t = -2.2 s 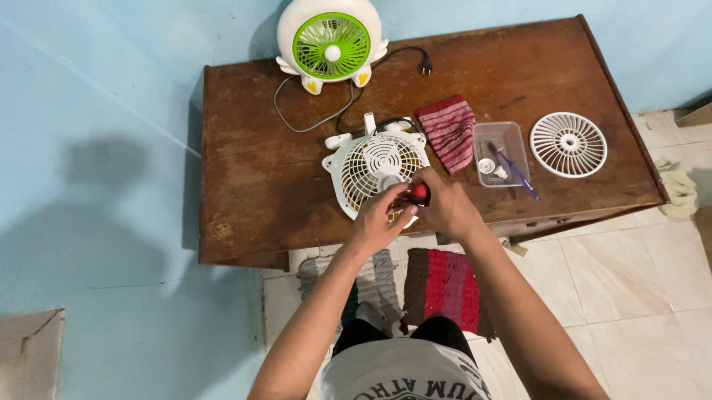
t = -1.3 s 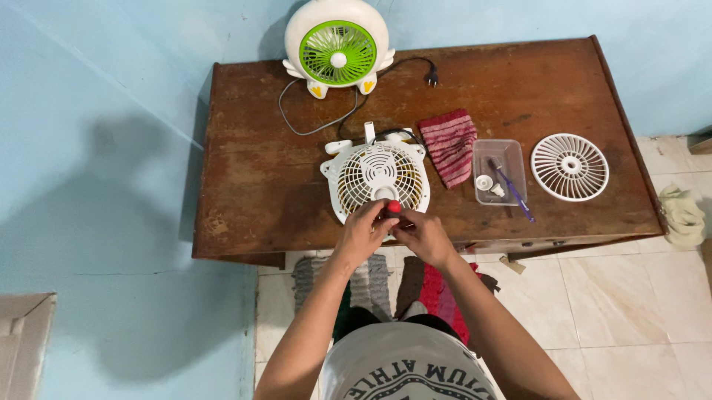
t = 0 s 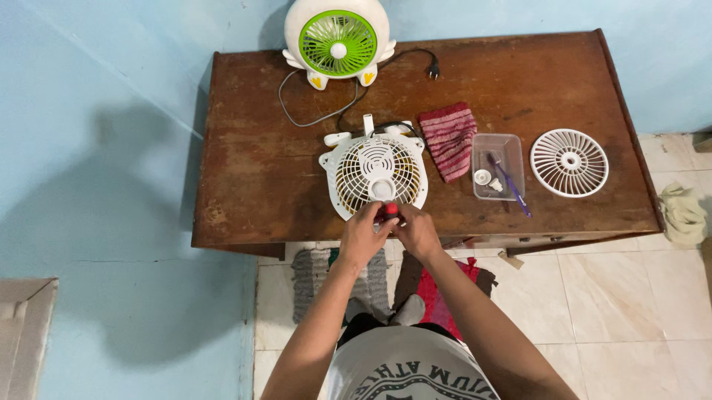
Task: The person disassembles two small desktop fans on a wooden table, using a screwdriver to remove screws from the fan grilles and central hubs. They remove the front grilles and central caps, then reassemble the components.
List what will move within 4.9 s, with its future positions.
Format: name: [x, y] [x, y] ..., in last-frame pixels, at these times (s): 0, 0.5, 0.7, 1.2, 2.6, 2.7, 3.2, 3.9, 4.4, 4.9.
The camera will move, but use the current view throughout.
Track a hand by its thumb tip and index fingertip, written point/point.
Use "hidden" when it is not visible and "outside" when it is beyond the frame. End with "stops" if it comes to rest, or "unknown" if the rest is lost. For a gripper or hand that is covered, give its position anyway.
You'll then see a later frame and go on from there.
left hand: [397, 220]/[384, 204] [394, 219]/[393, 205] [397, 218]/[395, 203] [396, 217]/[393, 208] [407, 219]/[400, 207] [407, 218]/[397, 207] [401, 223]/[400, 210] [400, 219]/[389, 211] [406, 227]/[399, 212] [406, 223]/[391, 208]

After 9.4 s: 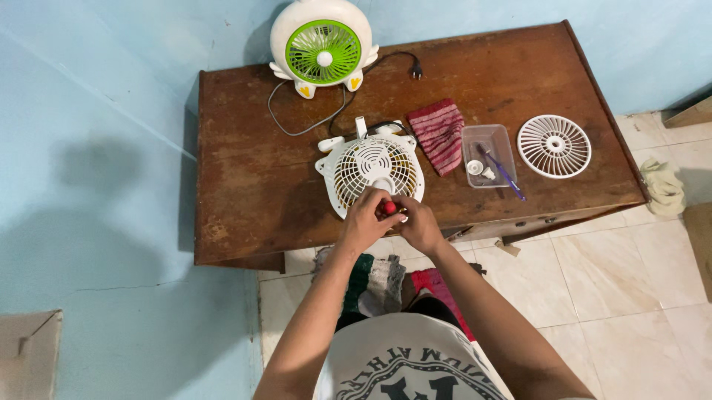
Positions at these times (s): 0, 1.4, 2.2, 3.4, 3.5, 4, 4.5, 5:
red and black screwdriver: [389, 209] [394, 210] [374, 198] [432, 159] [450, 151] [466, 141] [448, 141] [431, 156]
left hand: [402, 218]/[391, 196] [396, 214]/[401, 196] [376, 204]/[366, 188] [422, 159]/[410, 149] [442, 152]/[429, 142] [467, 146]/[453, 128] [460, 141]/[458, 121] [437, 156]/[438, 138]
right hand: [393, 222]/[390, 199] [393, 221]/[392, 205] [408, 219]/[405, 206] [485, 180]/[486, 174] [494, 173]/[495, 168] [491, 161]/[482, 152] [444, 160]/[439, 149] [423, 174]/[421, 164]

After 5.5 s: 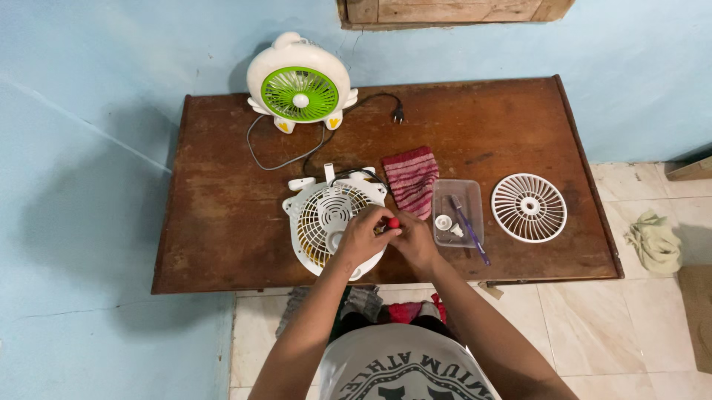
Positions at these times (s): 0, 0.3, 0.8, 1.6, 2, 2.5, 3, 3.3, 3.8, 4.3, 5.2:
left hand: [399, 230]/[391, 214] [393, 229]/[399, 213] [395, 226]/[399, 214] [401, 232]/[395, 219] [400, 229]/[396, 218] [398, 223]/[380, 219] [400, 229]/[393, 219] [381, 217]/[378, 205] [372, 244]/[373, 223] [365, 250]/[370, 230] [371, 240]/[381, 224]
right hand: [388, 237]/[392, 224] [390, 234]/[388, 218] [391, 231]/[389, 214] [391, 234]/[390, 220] [386, 236]/[390, 220] [382, 237]/[390, 220] [385, 238]/[389, 221] [387, 236]/[392, 211] [389, 232]/[390, 218] [372, 233]/[379, 224] [380, 246]/[387, 222]

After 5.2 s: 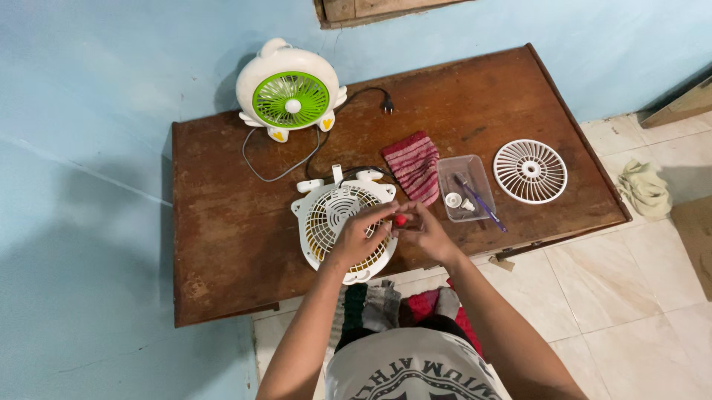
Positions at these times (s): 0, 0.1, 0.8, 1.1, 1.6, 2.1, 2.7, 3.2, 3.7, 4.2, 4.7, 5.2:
left hand: [388, 228]/[395, 210] [400, 233]/[405, 218] [406, 237]/[397, 222] [406, 233]/[400, 218] [402, 227]/[402, 219] [402, 227]/[399, 212] [401, 230]/[408, 210] [395, 229]/[401, 207] [401, 230]/[403, 209] [400, 225]/[401, 205] stops
right hand: [397, 233]/[399, 208] [395, 239]/[393, 219] [393, 240]/[393, 227] [401, 238]/[395, 223] [391, 236]/[390, 223] [392, 233]/[392, 221] [394, 235]/[389, 226] [396, 235]/[397, 221] [397, 231]/[398, 217] stops

